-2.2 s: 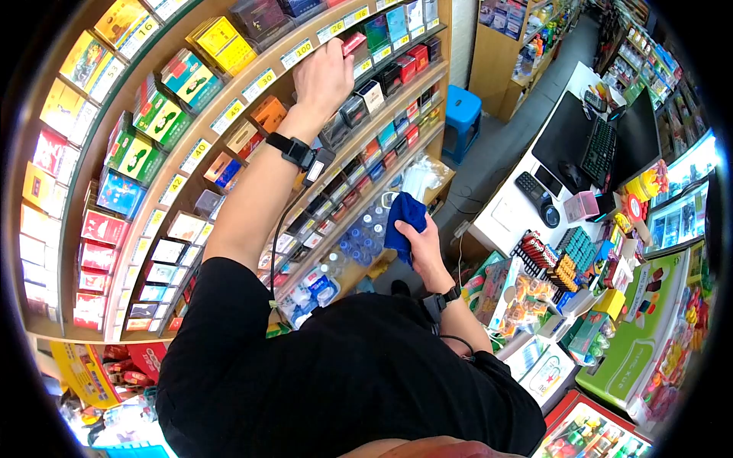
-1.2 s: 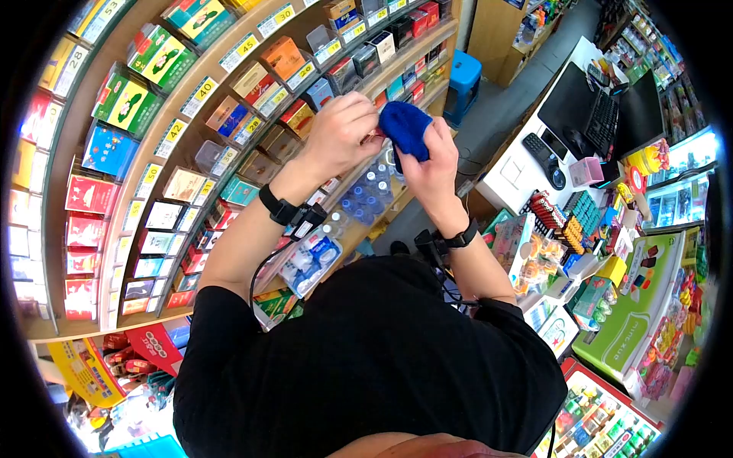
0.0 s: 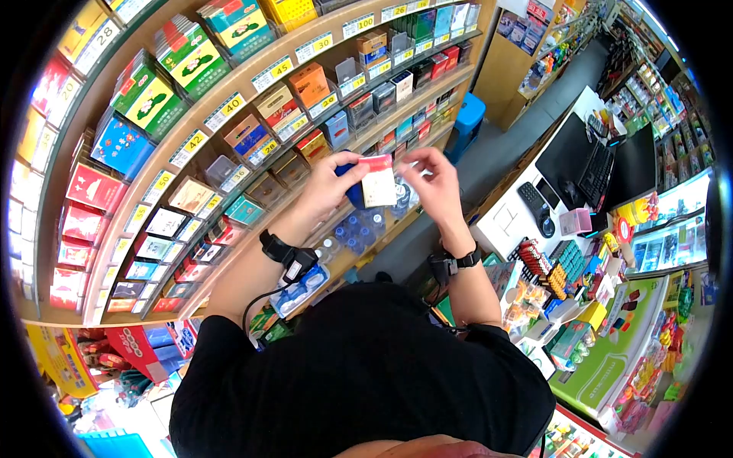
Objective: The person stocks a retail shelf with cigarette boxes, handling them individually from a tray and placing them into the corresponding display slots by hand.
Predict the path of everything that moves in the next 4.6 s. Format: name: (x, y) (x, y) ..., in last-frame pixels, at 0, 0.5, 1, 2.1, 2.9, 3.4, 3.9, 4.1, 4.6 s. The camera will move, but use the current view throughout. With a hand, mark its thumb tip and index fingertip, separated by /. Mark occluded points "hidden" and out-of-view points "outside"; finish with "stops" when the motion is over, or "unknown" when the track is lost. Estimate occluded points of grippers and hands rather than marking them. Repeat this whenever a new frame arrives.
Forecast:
blue cleaning cloth: (353, 185) (346, 189) (321, 215) (319, 229) (318, 242) (318, 245) (316, 230) (316, 228) (269, 257)
red and white cigarette pack: (378, 181) (436, 72) (408, 29) (400, 38) stops
iridescent green cigarette pack: (423, 27) (423, 27) hidden hidden (425, 22) (437, 21) (436, 72) (393, 139) (304, 247)
left hand: (365, 163)/(368, 159) (350, 167)/(349, 164) (323, 196)/(326, 194) (318, 211)/(321, 209) (315, 223)/(317, 221) (314, 226)/(316, 223) (308, 239)/(301, 199) (303, 232)/(303, 203) (273, 253)/(260, 233)
right hand: (398, 168)/(407, 154) (415, 75)/(438, 52) (392, 38)/(413, 14) (389, 45)/(400, 19) (414, 22)/(439, 17) (424, 18)/(452, 16) (419, 81)/(451, 59) (382, 157)/(400, 116) (295, 264)/(279, 237)

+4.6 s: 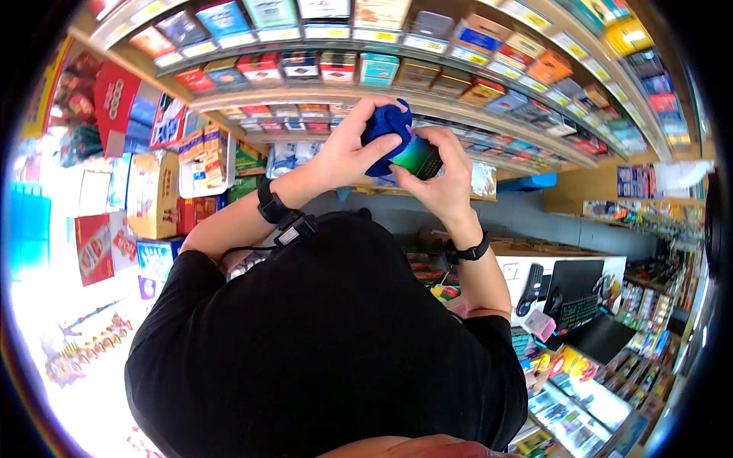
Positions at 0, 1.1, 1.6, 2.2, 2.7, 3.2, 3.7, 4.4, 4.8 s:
blue cleaning cloth: (386, 135) (189, 196) (166, 236) (161, 236) (190, 199) (280, 184) (390, 164) (444, 153) (438, 152)
iridescent green cigarette pack: (417, 157) (211, 166) (175, 162) (189, 179) stops
left hand: (397, 136)/(401, 108) (183, 177)/(185, 170) (158, 223)/(159, 219) (154, 224)/(157, 222) (189, 182)/(191, 175) (290, 164)/(295, 158) (404, 144)/(410, 136) (457, 133)/(461, 123) (451, 132)/(456, 125)
right hand: (399, 164)/(420, 131) (199, 182)/(198, 148) (164, 171)/(171, 158) (181, 171)/(182, 164) (217, 164)/(224, 161) (383, 168)/(387, 167) (584, 140)/(587, 145) (621, 116)/(633, 133) (622, 115)/(629, 128)

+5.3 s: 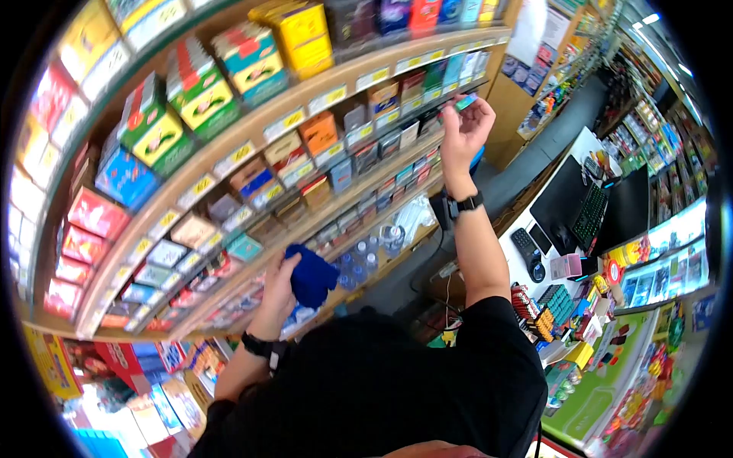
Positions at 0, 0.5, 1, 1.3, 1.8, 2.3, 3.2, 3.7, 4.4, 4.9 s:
blue cleaning cloth: (312, 276) (270, 290) (227, 346) (225, 368) (218, 390) (227, 415) (231, 429) (237, 398) (277, 343) (291, 322)
iridescent green cigarette pack: (464, 104) (293, 278) (237, 347) (226, 353) (224, 374) (204, 382) (211, 380) stops
iridescent green cigarette pack: hidden hidden hidden hidden hidden hidden hidden hidden (424, 81) (437, 70)
left hand: (297, 249)/(299, 240) (271, 278)/(260, 267) (210, 333)/(211, 328) (212, 356)/(209, 350) (209, 385)/(206, 382) (222, 411)/(218, 412) (225, 425)/(223, 426) (231, 385)/(227, 383) (277, 325)/(271, 322) (293, 302)/(286, 300)
right hand: (445, 105)/(469, 96) (292, 292)/(282, 263) (242, 355)/(219, 336) (232, 368)/(212, 346) (227, 391)/(211, 370) (197, 393)/(188, 382) (200, 380)/(197, 374) (215, 360)/(217, 355) (407, 123)/(414, 125) (425, 62)/(451, 61)

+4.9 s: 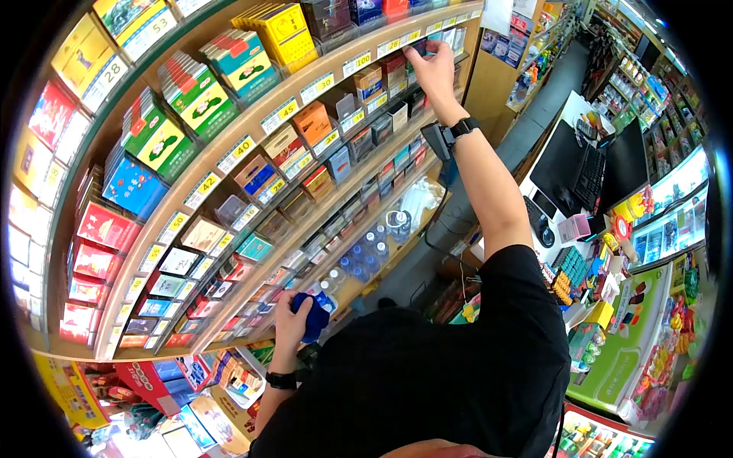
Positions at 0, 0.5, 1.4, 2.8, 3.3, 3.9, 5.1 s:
blue cleaning cloth: (310, 317) (313, 309) (304, 298) (261, 387) (260, 417) (263, 445) (266, 389)
iridescent green cigarette pack: (417, 50) (422, 47) (339, 225) (249, 382) (230, 381) (232, 403) hidden
left hand: (309, 296)/(302, 296) (311, 287)/(305, 287) (282, 278)/(287, 272) (240, 374)/(246, 365) (250, 407)/(250, 405) (251, 438)/(254, 439) (259, 371)/(258, 369)
right hand: (405, 45)/(429, 41) (407, 43)/(425, 42) (332, 243)/(336, 206) (264, 392)/(242, 371) (227, 382)/(214, 367) (220, 399)/(220, 391) (271, 349)/(281, 340)

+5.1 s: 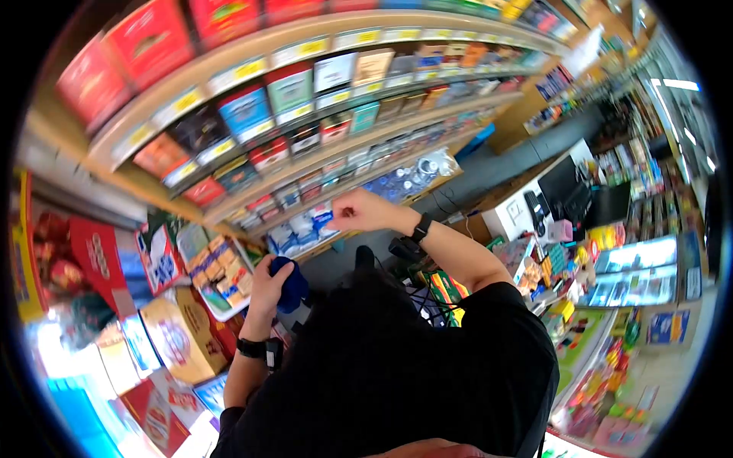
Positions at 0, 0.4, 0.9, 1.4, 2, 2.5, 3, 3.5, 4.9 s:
blue cleaning cloth: (291, 285) (344, 241) (366, 214) (380, 205) (380, 206) (377, 183) (325, 229) (291, 274) (265, 383)
iridescent green cigarette pack: hidden hidden (524, 58) (525, 55) (542, 83) (409, 157) (347, 212) (307, 251) (212, 303)
left hand: (291, 260)/(286, 259) (352, 218)/(346, 217) (370, 189)/(364, 189) (384, 181)/(377, 183) (378, 178)/(375, 179) (378, 164)/(368, 155) (325, 207)/(316, 204) (279, 248)/(278, 240) (249, 373)/(252, 374)
right hand: (332, 228)/(345, 222) (493, 95)/(492, 101) (529, 48)/(535, 56) (522, 48)/(530, 53) (536, 77)/(546, 79) (404, 171)/(405, 141) (345, 237)/(331, 204) (309, 277)/(285, 248) (201, 303)/(202, 291)

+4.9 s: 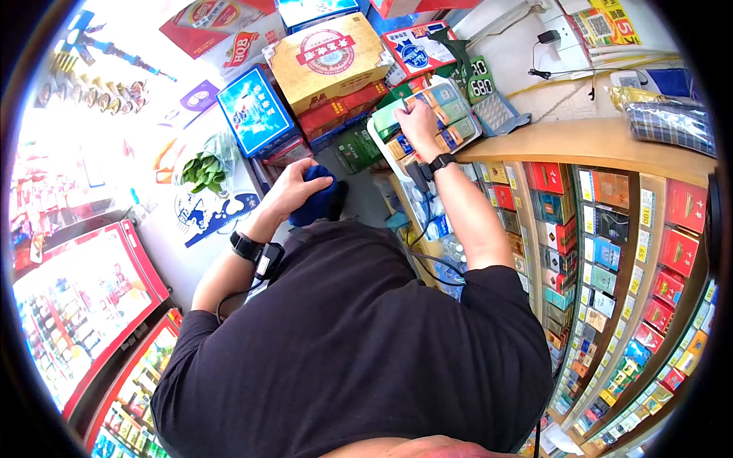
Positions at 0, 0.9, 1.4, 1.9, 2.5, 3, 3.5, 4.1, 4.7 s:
blue cleaning cloth: (315, 195) (356, 189) (445, 245) (472, 278) (488, 305) (489, 313) (487, 311) (531, 343) (525, 330)
iridescent green cigarette pack: hidden hidden hidden hidden (567, 398) (567, 398) (552, 413) (539, 376) (525, 340)
left hand: (330, 177)/(322, 176) (375, 179)/(370, 174) (466, 249)/(464, 240) (489, 281)/(487, 274) (502, 306)/(502, 300) (501, 313)/(502, 308) (501, 310)/(501, 304) (547, 340)/(547, 334) (536, 338)/(539, 325)
right hand: (394, 107)/(407, 110) (424, 154)/(428, 152) (502, 289)/(503, 287) (553, 381)/(549, 379) (572, 397)/(565, 401) (573, 398)/(566, 402) (555, 410)/(551, 414) (537, 370)/(547, 377) (514, 334)/(536, 331)

